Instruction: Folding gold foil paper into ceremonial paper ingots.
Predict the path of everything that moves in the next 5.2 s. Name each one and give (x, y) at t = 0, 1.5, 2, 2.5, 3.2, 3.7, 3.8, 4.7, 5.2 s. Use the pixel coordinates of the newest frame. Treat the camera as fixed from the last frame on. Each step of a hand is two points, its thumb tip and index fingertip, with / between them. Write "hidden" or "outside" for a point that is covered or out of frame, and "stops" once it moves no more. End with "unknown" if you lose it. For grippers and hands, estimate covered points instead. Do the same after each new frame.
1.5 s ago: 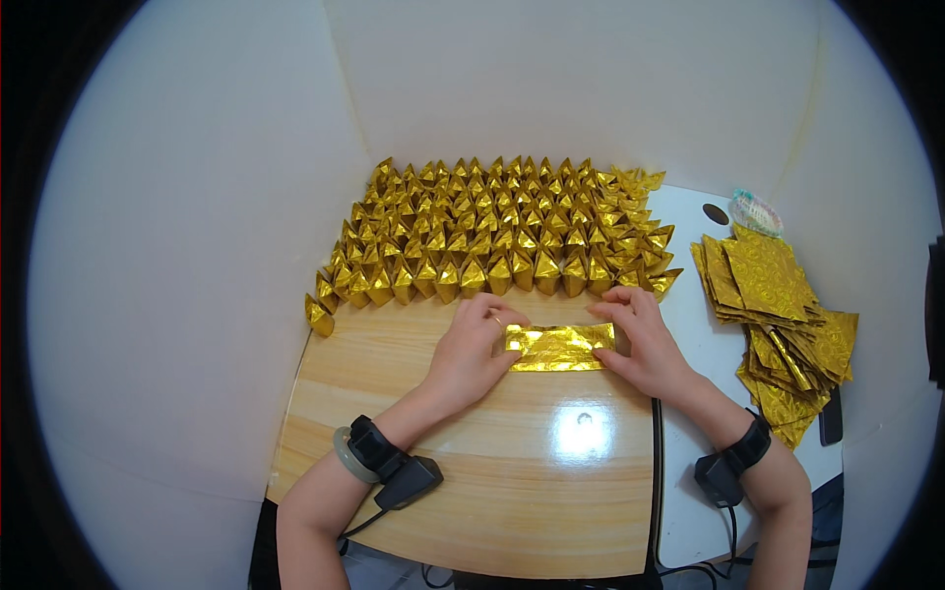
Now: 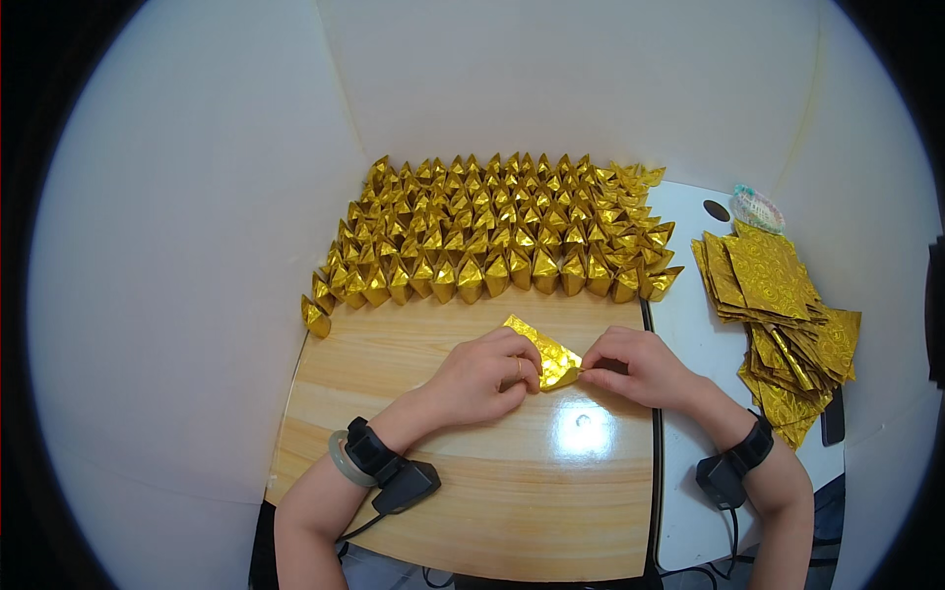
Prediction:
gold foil paper: (546, 357) (549, 347) (549, 356) (549, 366) (561, 366) (567, 362) (568, 363) stops
left hand: (521, 386)/(529, 384) (525, 358)/(526, 347) (511, 352)/(511, 324) (512, 353)/(508, 316) (520, 366)/(541, 344) (525, 380)/(548, 350) (523, 377)/(548, 350) (521, 381)/(549, 374) (533, 393)/(551, 378)
right hand: (588, 382)/(587, 368) (597, 329)/(597, 328) (604, 350)/(602, 311) (586, 384)/(575, 358) (604, 371)/(586, 336) (617, 369)/(592, 335) (618, 363)/(592, 339) (584, 363)/(598, 348) (588, 371)/(599, 347)

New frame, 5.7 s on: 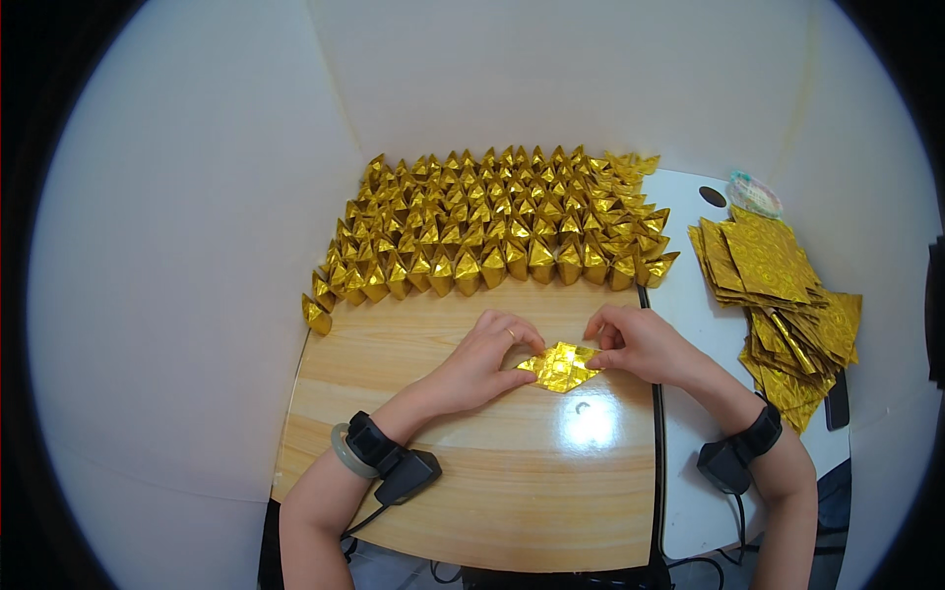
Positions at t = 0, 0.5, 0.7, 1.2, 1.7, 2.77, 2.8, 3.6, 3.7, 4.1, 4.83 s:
gold foil paper: (561, 366) (562, 347) (563, 347) (564, 364) (566, 365) (564, 370) (565, 369) (562, 380) (562, 378) (560, 366) (561, 365)
left hand: (530, 382)/(542, 348) (526, 367)/(535, 344) (520, 351)/(528, 343) (535, 379)/(559, 349) (532, 384)/(559, 347) (522, 399)/(548, 359) (523, 399)/(548, 359) (549, 409)/(542, 383) (549, 406)/(547, 381) (541, 378)/(540, 371) (543, 366)/(537, 353)
right hand: (589, 368)/(594, 342) (586, 355)/(587, 335) (601, 346)/(593, 336) (584, 370)/(585, 348) (599, 376)/(617, 354) (587, 390)/(608, 353) (587, 391)/(608, 353) (582, 401)/(587, 366) (583, 401)/(588, 366) (579, 383)/(584, 362) (577, 374)/(591, 342)

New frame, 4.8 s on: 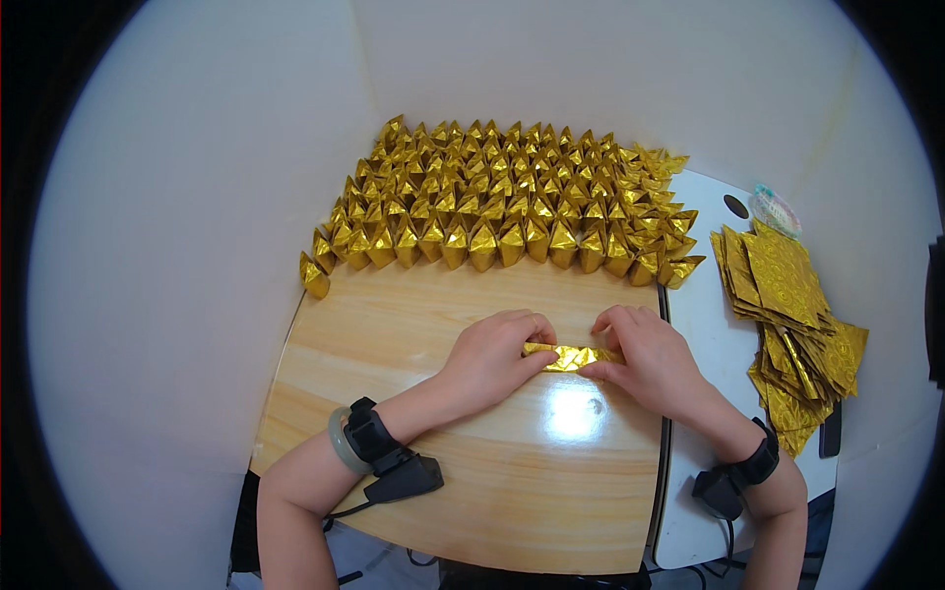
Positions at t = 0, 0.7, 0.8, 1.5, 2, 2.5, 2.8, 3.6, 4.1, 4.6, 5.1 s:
gold foil paper: (570, 357) (578, 349) (574, 349) (571, 361) (588, 364) (587, 378) (579, 378) (577, 374) (571, 366) (565, 362) (574, 364)
left hand: (552, 356)/(546, 342) (557, 355)/(558, 345) (557, 354)/(559, 345) (546, 340)/(558, 321) (545, 377)/(576, 372) (548, 383)/(563, 375) (553, 380)/(567, 370) (538, 368)/(575, 365) (548, 371)/(566, 352) (548, 351)/(564, 329) (551, 374)/(548, 366)
right hand: (586, 368)/(604, 336) (582, 357)/(588, 337) (586, 352)/(586, 338) (583, 352)/(596, 346) (608, 365)/(618, 335) (616, 382)/(600, 365) (598, 386)/(597, 373) (587, 373)/(594, 361) (584, 384)/(589, 353) (589, 383)/(588, 360) (586, 379)/(595, 349)

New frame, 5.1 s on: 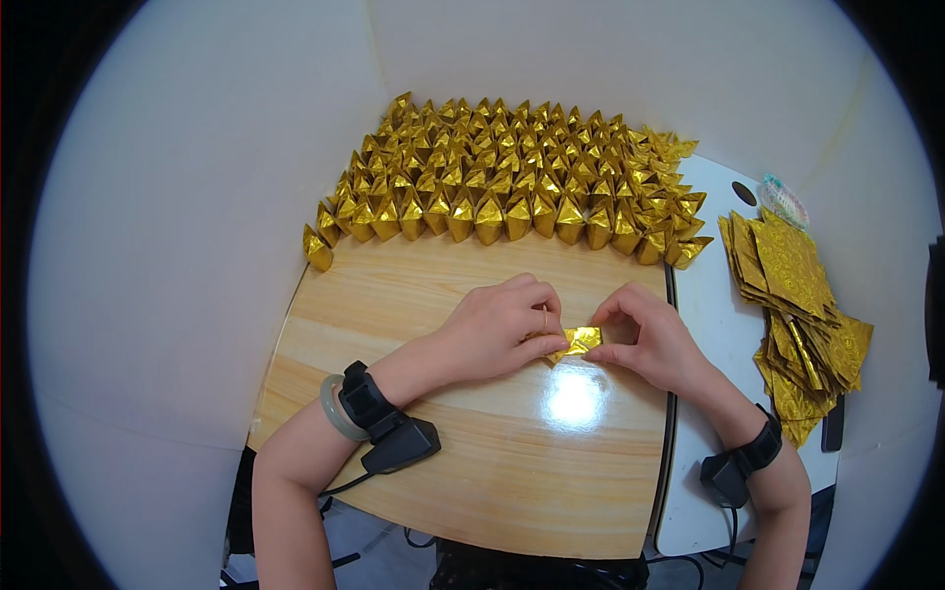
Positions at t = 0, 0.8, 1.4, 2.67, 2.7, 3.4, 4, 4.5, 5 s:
gold foil paper: (579, 341) (564, 354) (572, 350) (562, 361) (562, 360) (564, 356) (568, 337) stops
left hand: (555, 351)/(553, 342) (564, 354)/(574, 329) (550, 344)/(564, 336) (544, 386)/(560, 344) (544, 386)/(560, 344) (560, 343)/(557, 328) (561, 324)/(564, 308) (557, 326)/(563, 318) (562, 357)/(567, 326)
right hand: (591, 357)/(601, 327) (582, 354)/(591, 322) (608, 354)/(600, 342) (583, 375)/(591, 369) (582, 375)/(590, 368) (579, 359)/(591, 334) (581, 338)/(581, 352) (581, 360)/(582, 309) (591, 353)/(594, 327)

